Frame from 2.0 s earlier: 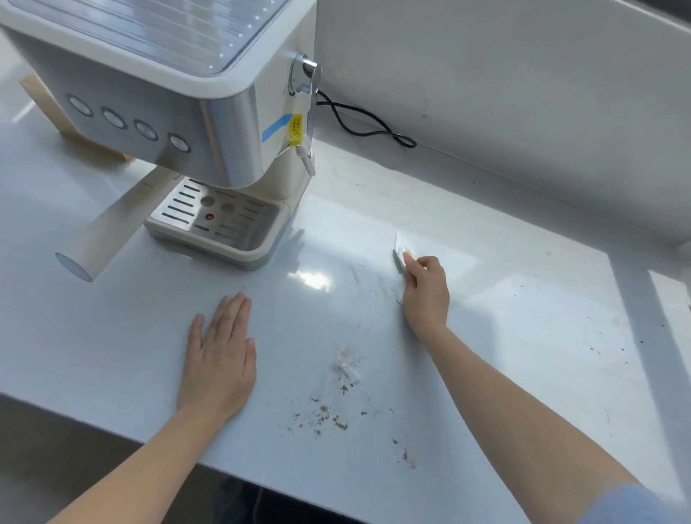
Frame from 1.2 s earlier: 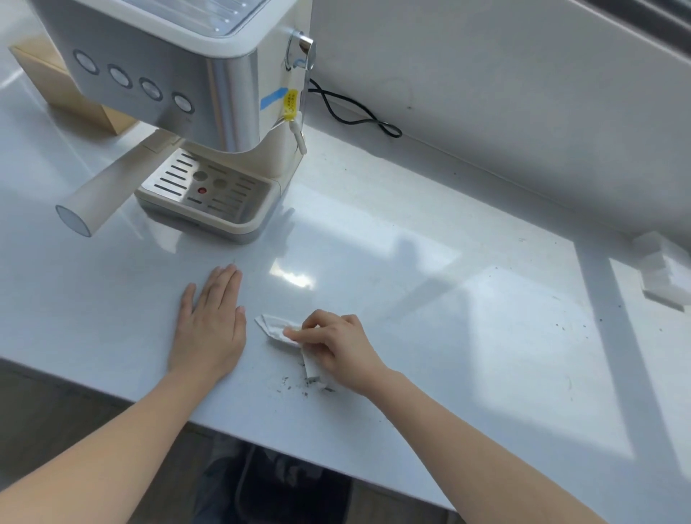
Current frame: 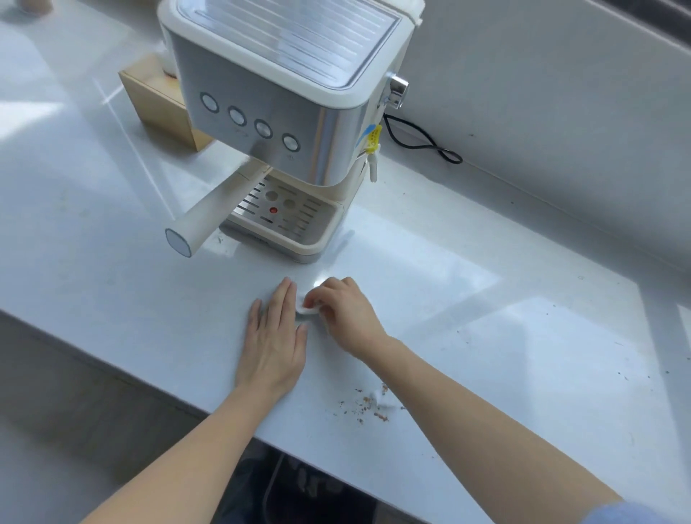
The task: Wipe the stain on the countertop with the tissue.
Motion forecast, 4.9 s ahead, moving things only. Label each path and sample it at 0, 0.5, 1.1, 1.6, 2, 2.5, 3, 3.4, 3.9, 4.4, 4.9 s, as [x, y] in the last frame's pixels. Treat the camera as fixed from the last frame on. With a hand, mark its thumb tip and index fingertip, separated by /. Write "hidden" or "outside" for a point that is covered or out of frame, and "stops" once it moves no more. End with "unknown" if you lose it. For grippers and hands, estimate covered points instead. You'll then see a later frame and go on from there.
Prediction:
white paper tissue: [307, 309] [315, 315] [344, 336] [350, 342] [406, 379] [445, 414] [472, 448] [446, 421] [311, 364] [429, 425] [383, 408]
left hand: [299, 322]/[289, 285] [311, 344]/[310, 308] [312, 350]/[330, 321] [320, 362]/[334, 325] [381, 396]/[395, 362] [416, 435]/[433, 394] [440, 458]/[461, 423] [428, 429]/[439, 399] [287, 387]/[294, 368] [398, 436]/[414, 417] [363, 421]/[370, 403]
right hand: [332, 303]/[310, 302] [335, 355]/[314, 337] [506, 392]/[499, 366] [505, 408]/[505, 372] stops

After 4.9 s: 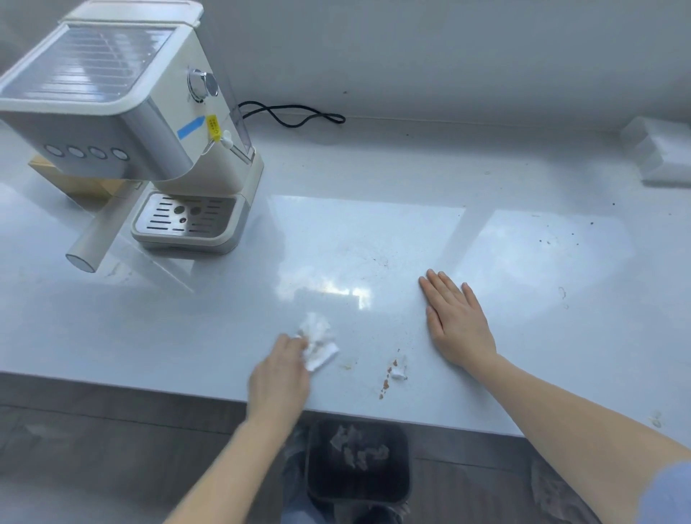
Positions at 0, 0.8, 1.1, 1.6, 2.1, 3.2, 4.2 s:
white paper tissue: [316, 341] [269, 291] [317, 242] [414, 273] [408, 324] [388, 377] [383, 381]
left hand: [298, 356]/[305, 342] [261, 305]/[254, 277] [303, 258]/[304, 228] [383, 274]/[415, 258] [379, 326]/[412, 322] [389, 432]/[380, 374] [312, 372]/[305, 335]
right hand: [433, 306]/[425, 276] [433, 307]/[424, 277] [433, 306]/[425, 276] [448, 297]/[446, 268] [416, 335]/[408, 318] [405, 410]/[394, 350] [400, 391]/[376, 379]

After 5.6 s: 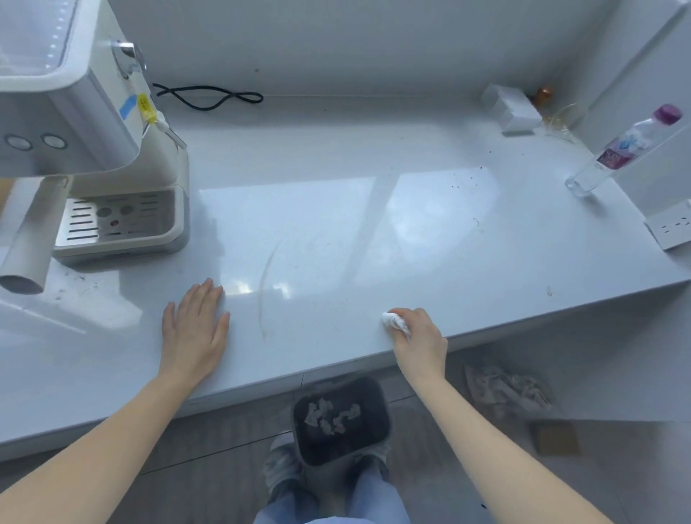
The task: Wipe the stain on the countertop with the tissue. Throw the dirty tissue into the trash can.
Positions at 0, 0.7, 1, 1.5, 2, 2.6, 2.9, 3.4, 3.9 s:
white paper tissue: [395, 322] [306, 258] [267, 245] [262, 310] [254, 335] [402, 313] [331, 342] [339, 395] [374, 441]
left hand: [220, 315]/[217, 291] [212, 295]/[211, 275] [209, 291]/[212, 275] [211, 291]/[211, 274] [213, 292]/[211, 274] [258, 317]/[257, 293] [259, 317]/[257, 295] [323, 377]/[328, 363] [374, 441]/[363, 437]
right hand: [395, 322]/[388, 316] [310, 260]/[301, 258] [275, 248]/[261, 246] [280, 308]/[252, 305] [279, 332]/[252, 330] [396, 311]/[390, 301] [342, 350]/[322, 334] [325, 392]/[316, 385] [370, 439]/[363, 443]

